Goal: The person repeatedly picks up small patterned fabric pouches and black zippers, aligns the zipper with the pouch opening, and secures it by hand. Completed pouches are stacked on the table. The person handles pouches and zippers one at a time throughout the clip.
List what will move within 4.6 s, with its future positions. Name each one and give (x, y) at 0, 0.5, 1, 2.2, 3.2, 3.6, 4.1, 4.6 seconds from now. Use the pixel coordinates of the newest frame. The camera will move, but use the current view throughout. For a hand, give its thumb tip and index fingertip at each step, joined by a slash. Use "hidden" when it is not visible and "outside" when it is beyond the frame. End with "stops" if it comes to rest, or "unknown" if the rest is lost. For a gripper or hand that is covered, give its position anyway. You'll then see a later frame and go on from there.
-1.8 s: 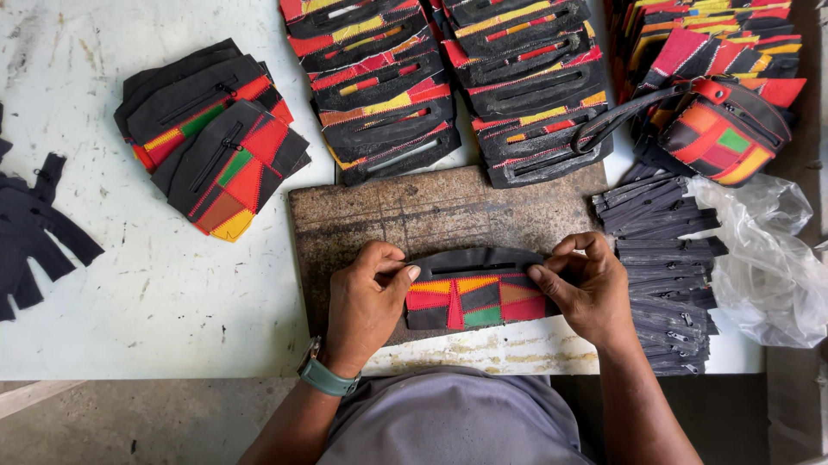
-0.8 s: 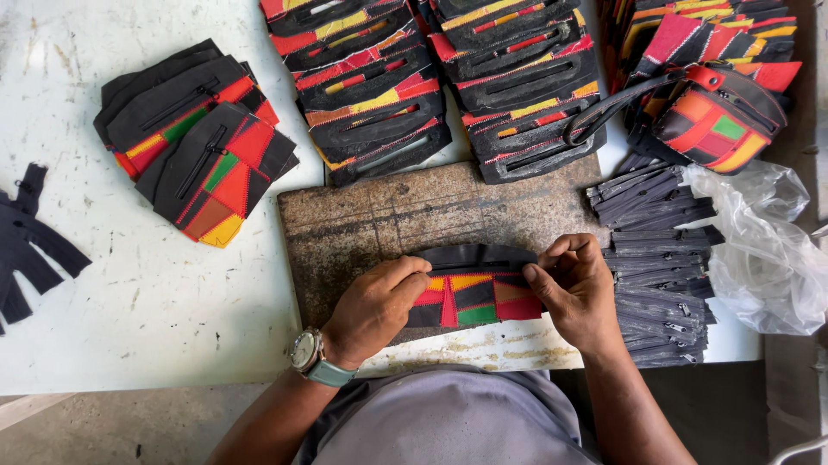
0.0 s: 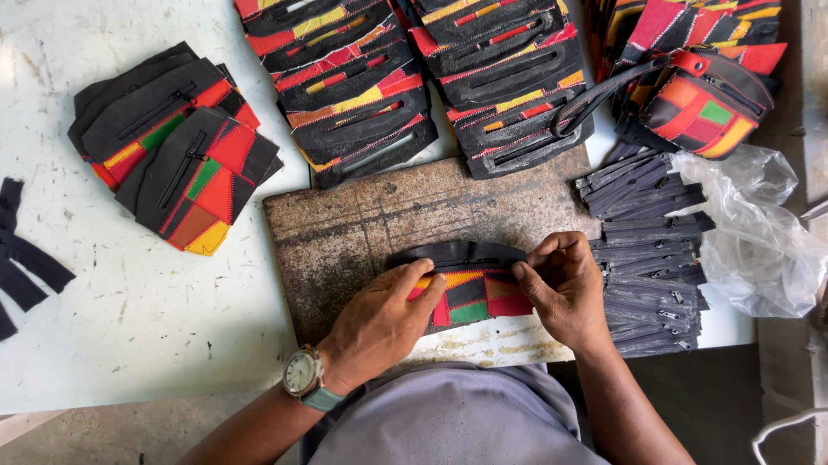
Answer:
left hand: (429, 308)/(436, 277) (424, 306)/(433, 279) (507, 329)/(456, 296) (438, 306)/(469, 273) (456, 292)/(471, 272) (449, 297)/(475, 274) (449, 305)/(475, 276) (454, 295)/(480, 273)
right hand: (519, 266)/(541, 253) (515, 272)/(538, 258) (512, 294)/(511, 275) (487, 280)/(486, 253) (511, 270)/(518, 240) (507, 275)/(511, 249) stops

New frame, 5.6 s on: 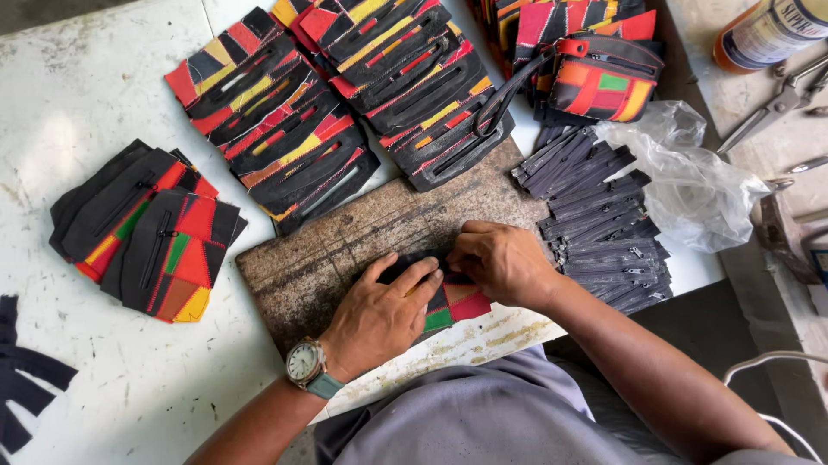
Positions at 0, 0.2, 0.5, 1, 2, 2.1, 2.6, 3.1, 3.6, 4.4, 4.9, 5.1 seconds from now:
patchwork pouch panel with orange stripe: (442, 293) (441, 298) (437, 297) (431, 293) (429, 268) (443, 276) (463, 320) (477, 325) (468, 341) (456, 281) (279, 260) (190, 241)
left hand: (425, 308)/(439, 273) (424, 313)/(439, 282) (419, 317)/(432, 282) (404, 317)/(416, 284) (410, 251)/(409, 224) (407, 259)/(402, 227) (416, 339)/(406, 315) (462, 295)/(450, 300) (458, 321)/(454, 315) (408, 291)/(405, 279) (219, 302)/(210, 286) (221, 290)/(89, 268)
right hand: (461, 268)/(462, 266) (455, 268)/(460, 265) (450, 280)/(450, 270) (438, 270)/(435, 268) (472, 274)/(485, 257) (480, 260)/(490, 251) (495, 266)/(502, 242) (481, 299)/(471, 272) (477, 298)/(470, 282) (495, 244)/(485, 240) (426, 274)/(419, 223) (413, 282)/(405, 244)

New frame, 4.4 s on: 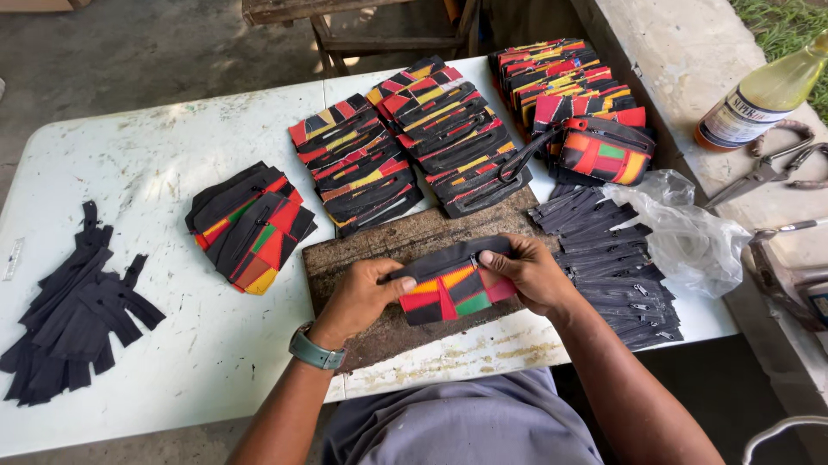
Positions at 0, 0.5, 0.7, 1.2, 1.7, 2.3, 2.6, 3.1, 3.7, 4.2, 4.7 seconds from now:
patchwork pouch panel with orange stripe: (453, 280) (312, 253) (254, 236) (258, 219) (246, 233) stops
black zipper: hidden hidden hidden hidden hidden hidden hidden (588, 203) (451, 286) (450, 289) (455, 299)
left hand: (413, 281)/(412, 278) (268, 275)/(264, 266) (268, 280)/(191, 239) (276, 257)/(249, 224) (465, 249)/(459, 229) (581, 253)/(578, 239) (579, 234)/(571, 237) (576, 196)/(570, 198) (427, 303)/(422, 288) (444, 287)/(440, 278) (450, 291)/(441, 281)
right hand: (485, 253)/(478, 253) (429, 271)/(426, 236) (418, 282)/(414, 253) (425, 298)/(421, 280) (490, 291)/(486, 280) (614, 251)/(612, 239) (590, 269)/(594, 237) (591, 256)/(604, 227) (483, 287)/(476, 252) (462, 297)/(450, 271) (464, 295)/(462, 286)

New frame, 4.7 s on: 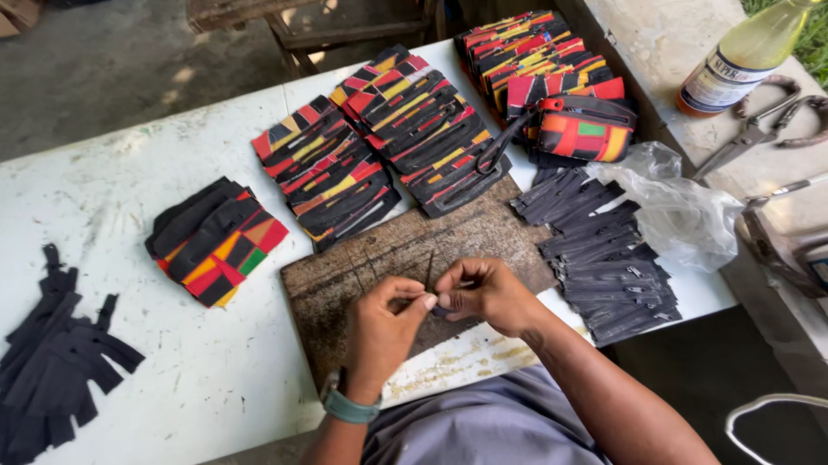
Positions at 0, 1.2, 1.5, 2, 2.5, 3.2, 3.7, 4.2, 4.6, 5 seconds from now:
patchwork pouch panel with green patch: (347, 201) (347, 201) (347, 201) (347, 201) (347, 201) (347, 201) (347, 201) (307, 200) (328, 237) (289, 202)
left hand: (430, 297)/(420, 288) (437, 297)/(433, 291) (432, 294)/(431, 290) (442, 302)/(437, 297) (407, 295)/(418, 287) (415, 304)/(432, 293) (323, 249)/(318, 232) (268, 216)/(264, 215) (313, 261)/(299, 235) (251, 222)/(246, 223)
right hand: (446, 298)/(443, 289) (461, 299)/(455, 286) (467, 298)/(461, 287) (468, 300)/(463, 288) (471, 294)/(468, 281) (470, 296)/(462, 283) (479, 277)/(476, 268) (494, 266)/(493, 255) (491, 269)/(489, 258) (490, 274)/(489, 265)

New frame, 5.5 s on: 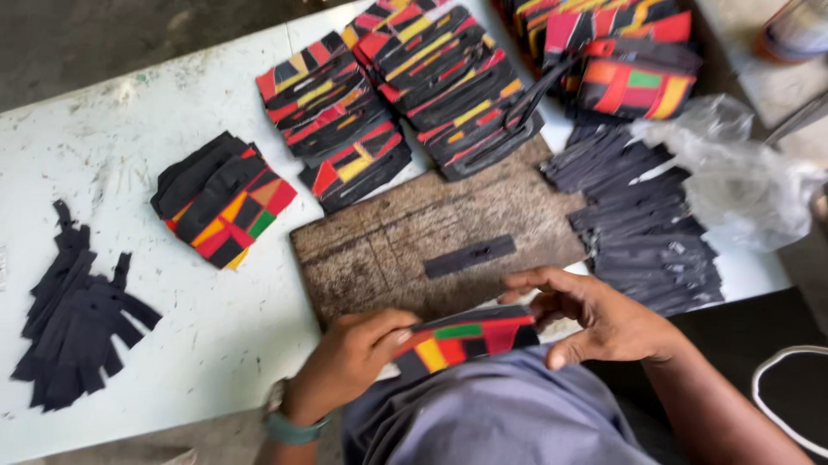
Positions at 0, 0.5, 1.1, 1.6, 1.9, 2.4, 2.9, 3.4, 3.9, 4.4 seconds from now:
patchwork pouch panel with green patch: (463, 338) (474, 310) (479, 299) (475, 293) (480, 292) (478, 290) (477, 289) (474, 279) stops
left hand: (407, 331)/(413, 319) (424, 320)/(418, 298) (424, 294)/(416, 280) (423, 291)/(417, 285) (426, 292)/(418, 286) (427, 288)/(418, 283) (427, 288)/(418, 284) (420, 275)/(406, 270) (420, 273)/(408, 276) (430, 278)/(418, 281)
right hand: (549, 365)/(508, 286) (530, 293)/(530, 279) (527, 267)/(533, 261) (529, 267)/(536, 258) (530, 269)/(536, 260) (529, 265)/(536, 258) (527, 265)/(531, 248) (528, 257)/(536, 233) stops

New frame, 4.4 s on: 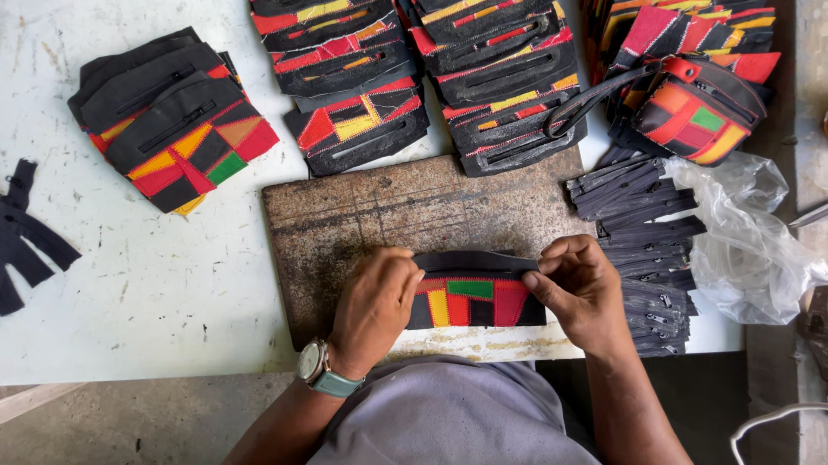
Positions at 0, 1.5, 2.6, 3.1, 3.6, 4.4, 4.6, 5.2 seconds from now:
patchwork pouch panel with green patch: (474, 291) (496, 288) (496, 288) (484, 299) (471, 295) (480, 288) (478, 279) (355, 234)
left hand: (422, 274)/(408, 275) (473, 295)/(490, 272) (469, 297)/(502, 275) (463, 297)/(489, 271) (448, 306)/(469, 283) (416, 294)/(426, 276) (431, 269)/(432, 265) (294, 238)/(290, 218)
right hand: (529, 279)/(548, 259) (520, 272)/(538, 267) (518, 266)/(516, 260) (510, 275)/(509, 272) (492, 276)/(491, 274) (539, 276)/(540, 272) (535, 270)/(540, 268) (524, 295)/(526, 288)

